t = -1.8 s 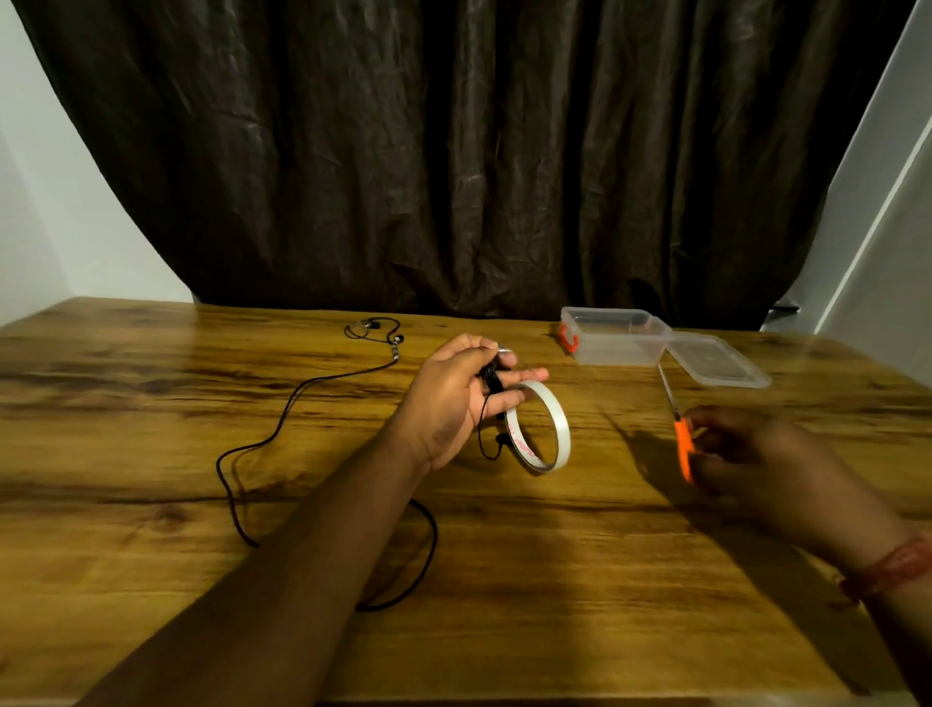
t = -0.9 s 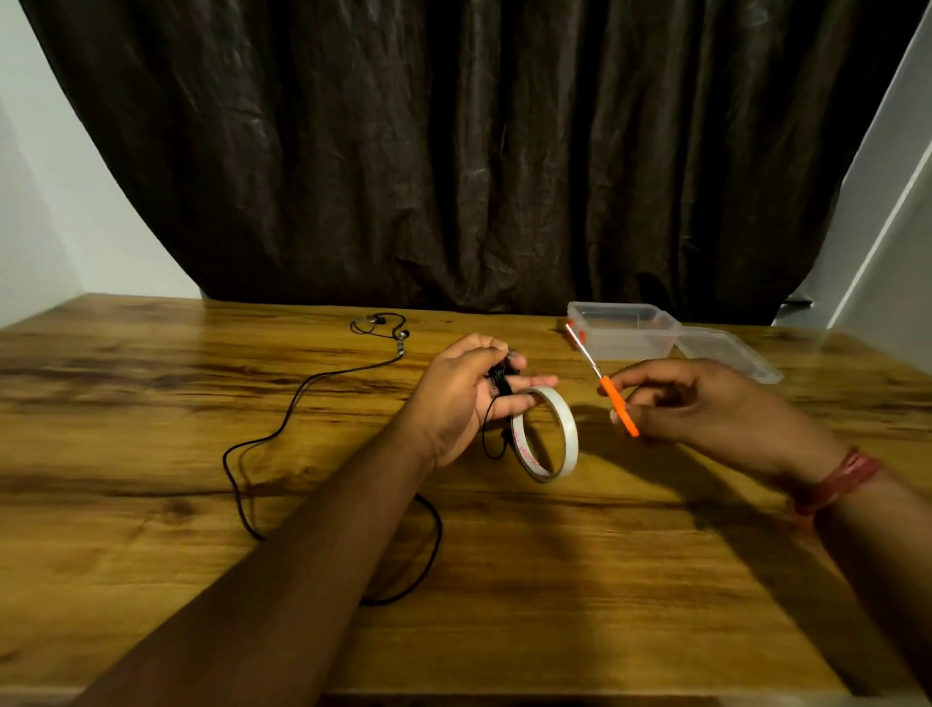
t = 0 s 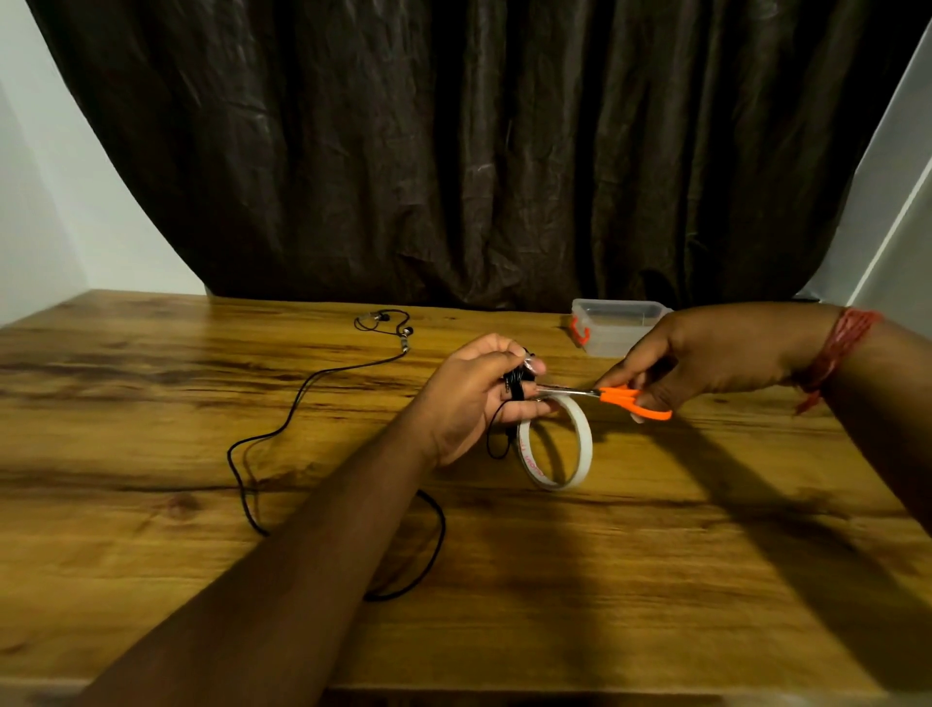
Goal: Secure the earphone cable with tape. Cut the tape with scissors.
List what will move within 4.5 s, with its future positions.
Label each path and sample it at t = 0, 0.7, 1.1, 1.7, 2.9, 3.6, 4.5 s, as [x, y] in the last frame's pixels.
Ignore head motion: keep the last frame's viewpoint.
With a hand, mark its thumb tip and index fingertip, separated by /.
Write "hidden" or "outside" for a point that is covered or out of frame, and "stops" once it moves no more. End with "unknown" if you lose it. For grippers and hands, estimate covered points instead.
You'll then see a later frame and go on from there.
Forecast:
orange-handled scissors: [606, 395] [665, 413] [718, 432] [747, 440] stops
roll of clear tape: [555, 440] [536, 424] [558, 431] [570, 434] [691, 446] stops
coiled black earphones: [515, 382] [500, 379] [513, 378] [518, 378] [500, 370] [501, 371] [527, 380]
left hand: [518, 354]/[529, 358] [504, 345]/[516, 354] [511, 346]/[525, 350] [516, 346]/[531, 356] [500, 345]/[508, 346] [503, 342]/[516, 350] [520, 352]/[531, 360]
right hand: [638, 408]/[595, 393] [695, 429]/[658, 424] [699, 432]/[742, 445] [561, 433]/[553, 443] [516, 399]/[524, 416] [555, 371]/[546, 391] [550, 359]/[543, 366]

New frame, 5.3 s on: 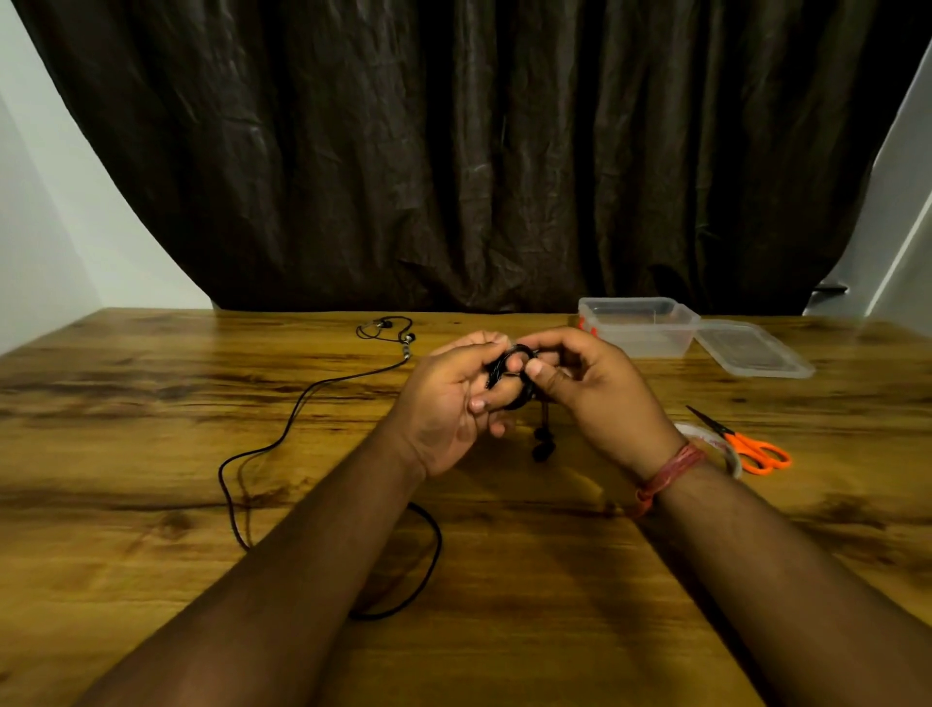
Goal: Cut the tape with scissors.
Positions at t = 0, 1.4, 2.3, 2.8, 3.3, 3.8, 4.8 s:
coiled black earphones: [513, 376] [512, 385] [529, 395] [523, 392] [525, 398] [520, 395] [524, 404]
left hand: [506, 342]/[514, 355] [508, 350]/[514, 364] [520, 360]/[529, 369] [541, 367]/[546, 375] [533, 370]/[535, 378] [527, 368]/[528, 375] [521, 362]/[525, 371]
right hand: [531, 364]/[518, 345] [559, 349]/[560, 352] [555, 369]/[570, 357] [544, 382]/[550, 365] [550, 384]/[543, 373] [550, 382]/[546, 378] [541, 360]/[532, 360]

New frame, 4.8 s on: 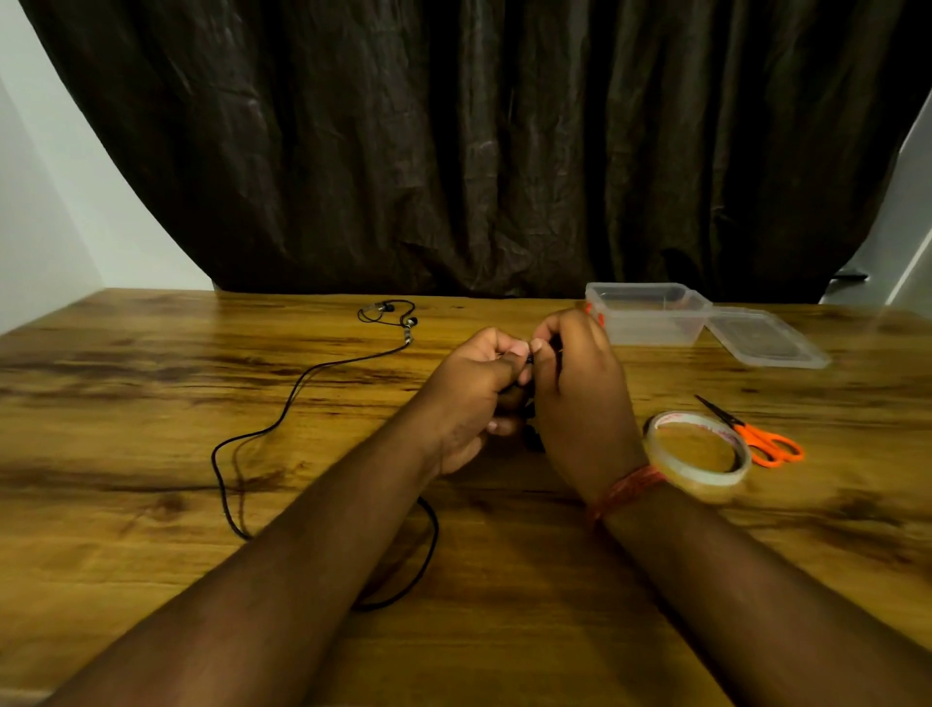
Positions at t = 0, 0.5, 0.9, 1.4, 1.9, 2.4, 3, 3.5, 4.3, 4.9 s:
coiled black earphones: [526, 391] [538, 378] [529, 377] [523, 383] [519, 361] [539, 362] [548, 363] [534, 361] [529, 349] [536, 363]
left hand: [523, 347]/[527, 356] [525, 354]/[538, 344] [516, 355]/[519, 343] [511, 337]/[509, 349] [500, 326]/[505, 332] [522, 333]/[533, 339] [528, 331]/[537, 325] [527, 324]/[536, 319] [509, 315]/[517, 311] [520, 324]/[533, 327]
right hand: [545, 345]/[536, 345] [560, 332]/[552, 332] [540, 341]/[538, 339] [537, 365]/[524, 350] [536, 344]/[530, 318] [548, 356]/[542, 337] [555, 356]/[542, 335] [532, 359]/[534, 348] [541, 354]/[525, 337] [544, 363]/[541, 356]

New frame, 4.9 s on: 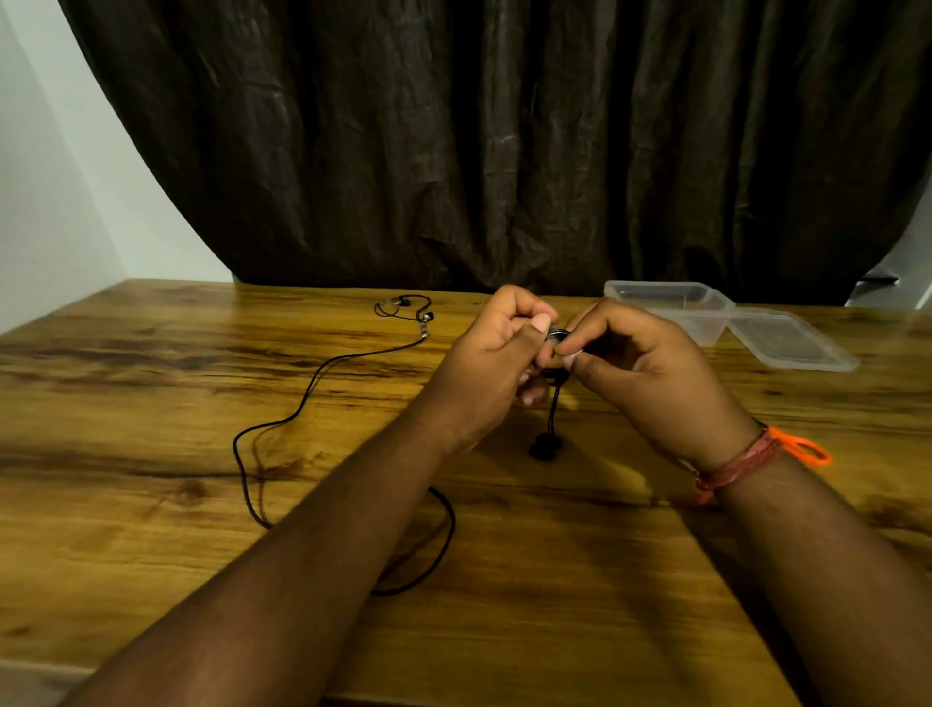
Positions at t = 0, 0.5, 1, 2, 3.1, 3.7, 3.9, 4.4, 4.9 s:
coiled black earphones: [558, 359] [554, 368] [542, 369] [562, 370] [572, 379] [563, 382] [554, 389] [524, 368] [549, 344]
left hand: [541, 319]/[555, 323] [557, 338]/[559, 343] [546, 328]/[550, 335] [556, 352]/[559, 337] [569, 362]/[571, 359] [562, 350]/[559, 353] [546, 349]/[548, 352] [526, 329]/[534, 321] [531, 316]/[536, 316]
right hand: [566, 359]/[562, 352] [570, 370]/[562, 360] [549, 358]/[558, 361] [559, 368]/[560, 352] [579, 344]/[578, 318] [574, 337]/[587, 307] [560, 355]/[560, 324] [549, 362]/[524, 328] [556, 345]/[554, 325]

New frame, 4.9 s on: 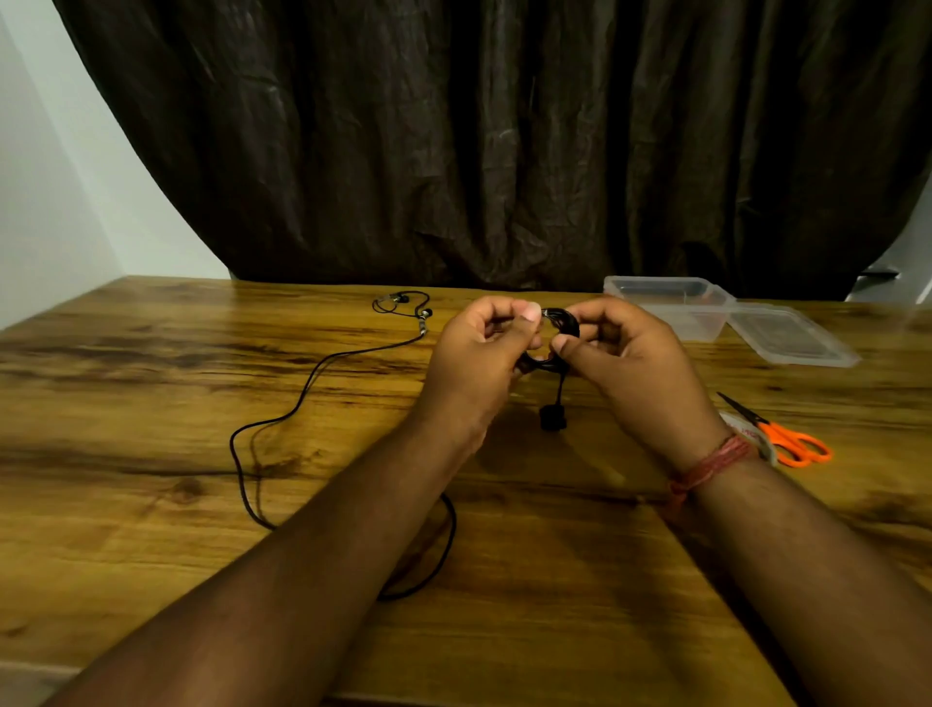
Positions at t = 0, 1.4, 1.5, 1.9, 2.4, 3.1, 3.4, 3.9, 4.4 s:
coiled black earphones: [549, 340] [567, 355] [567, 356] [561, 335] [570, 368] [564, 352] [562, 362] [543, 370] [539, 354]
left hand: [530, 311]/[535, 312] [548, 345]/[539, 364] [545, 342]/[535, 362] [537, 331]/[540, 335] [556, 335]/[563, 334] [543, 333]/[552, 334] [537, 334]/[554, 334] [540, 325]/[547, 340] [526, 316]/[535, 326]
right hand: [555, 340]/[553, 320] [570, 331]/[548, 309] [564, 333]/[544, 308] [576, 328]/[581, 308] [570, 335]/[562, 323] [574, 330]/[582, 327] [567, 338]/[579, 333] [581, 326]/[582, 323] [560, 344]/[563, 329]

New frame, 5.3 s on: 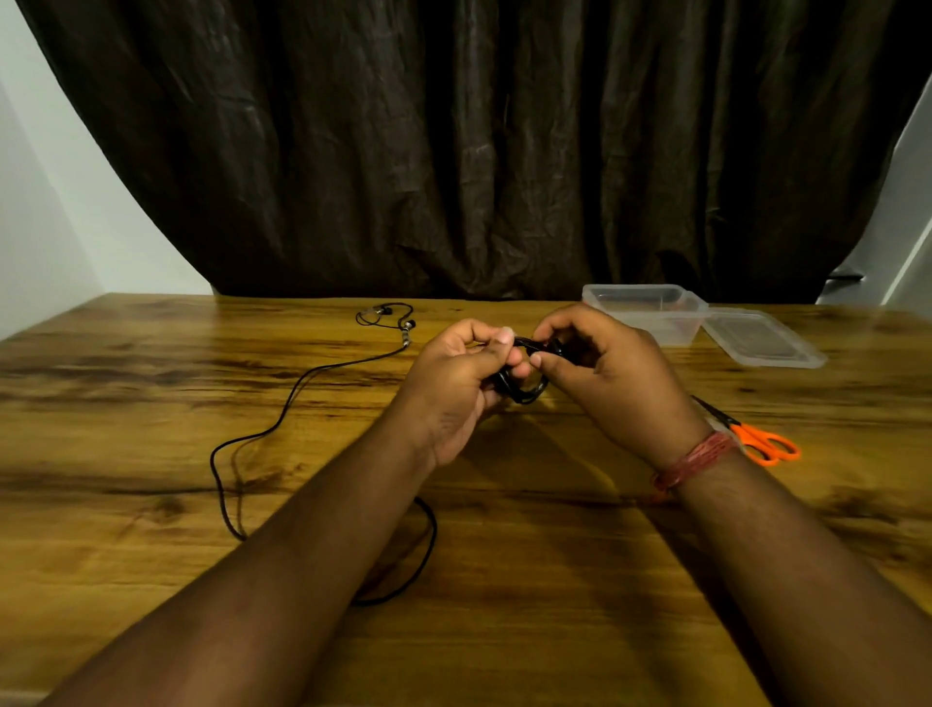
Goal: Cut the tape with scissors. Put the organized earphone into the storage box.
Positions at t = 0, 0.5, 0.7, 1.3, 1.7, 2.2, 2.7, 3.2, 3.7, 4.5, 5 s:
roll of clear tape: [722, 431] [722, 431] [722, 431] [722, 431] [722, 431] [683, 448] [530, 340] [543, 358] [551, 359] [556, 360] [585, 341]
coiled black earphones: [521, 370] [525, 381] [520, 382] [518, 388] [514, 391] [511, 392] [468, 349] [472, 356] [474, 358] [483, 354] [488, 357]
left hand: [509, 337]/[512, 338] [514, 336]/[525, 348] [520, 347]/[523, 350] [521, 345]/[526, 355] [513, 354]/[527, 342] [508, 355]/[532, 355] [502, 343]/[499, 332] [500, 351]/[504, 353] [510, 347]/[514, 355] [503, 342]/[511, 358] [481, 329]/[488, 335]
right hand: [537, 354]/[535, 337] [539, 357]/[540, 350] [535, 360]/[536, 352] [530, 366]/[534, 358] [530, 373]/[527, 349] [686, 472]/[683, 460] [542, 370]/[533, 360] [545, 378]/[539, 371] [558, 369]/[552, 365] [581, 354]/[563, 357] [627, 329]/[615, 327]

